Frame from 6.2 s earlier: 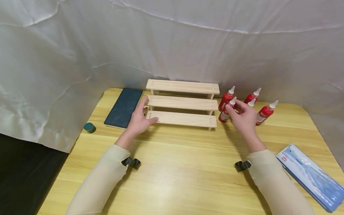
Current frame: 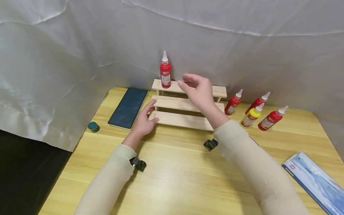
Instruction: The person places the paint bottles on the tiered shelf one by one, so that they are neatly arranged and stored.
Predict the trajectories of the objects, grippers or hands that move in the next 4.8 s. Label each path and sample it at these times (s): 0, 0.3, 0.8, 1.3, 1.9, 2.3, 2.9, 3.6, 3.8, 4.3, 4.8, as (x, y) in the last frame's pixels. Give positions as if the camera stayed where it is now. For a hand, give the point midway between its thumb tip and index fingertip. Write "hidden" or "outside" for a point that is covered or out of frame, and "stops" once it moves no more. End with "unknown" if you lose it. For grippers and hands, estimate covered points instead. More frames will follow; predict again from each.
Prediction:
yellow paint bottle: (252, 116) (252, 116) (252, 116) (252, 116) (252, 116) (252, 116) (252, 116) (250, 116) (250, 116) (252, 116) (251, 106)
right hand: (181, 78) (192, 87) (216, 93) (236, 100) (256, 109) (265, 110) (259, 107) (256, 109) (256, 109) (258, 108) (255, 99)

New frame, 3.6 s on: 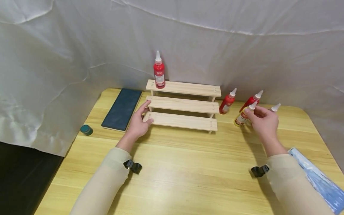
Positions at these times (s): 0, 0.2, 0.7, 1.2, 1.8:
yellow paint bottle: (245, 115) (244, 115) (246, 116) (245, 106) (230, 88)
right hand: (250, 108) (250, 108) (252, 107) (249, 98) (235, 77)

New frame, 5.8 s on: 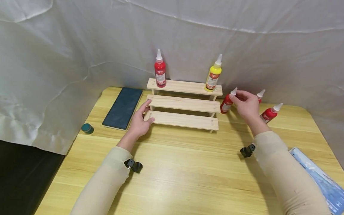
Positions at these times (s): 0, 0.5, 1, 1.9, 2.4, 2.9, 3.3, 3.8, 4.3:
red paint bottle: (228, 102) (228, 102) (232, 103) (233, 99) (215, 95) (192, 91) (179, 88) (166, 90) (160, 90)
right hand: (232, 93) (231, 95) (238, 94) (240, 90) (221, 85) (197, 81) (181, 78) (166, 79) (158, 80)

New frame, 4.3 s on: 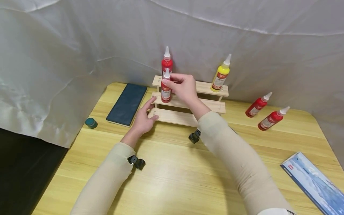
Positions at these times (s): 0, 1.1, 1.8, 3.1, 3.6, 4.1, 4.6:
right hand: (165, 78) (163, 79) (167, 80) (208, 107) (234, 119) (264, 122) (294, 113)

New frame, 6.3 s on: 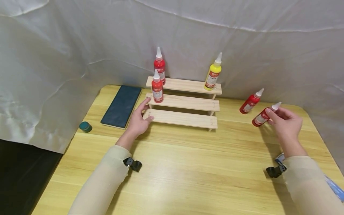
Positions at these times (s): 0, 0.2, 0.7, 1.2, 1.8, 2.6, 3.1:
red paint bottle: (264, 116) (265, 116) (265, 115) (260, 111) (249, 103) (231, 96) (220, 94)
right hand: (271, 108) (271, 108) (273, 107) (268, 103) (258, 94) (238, 86) (225, 84)

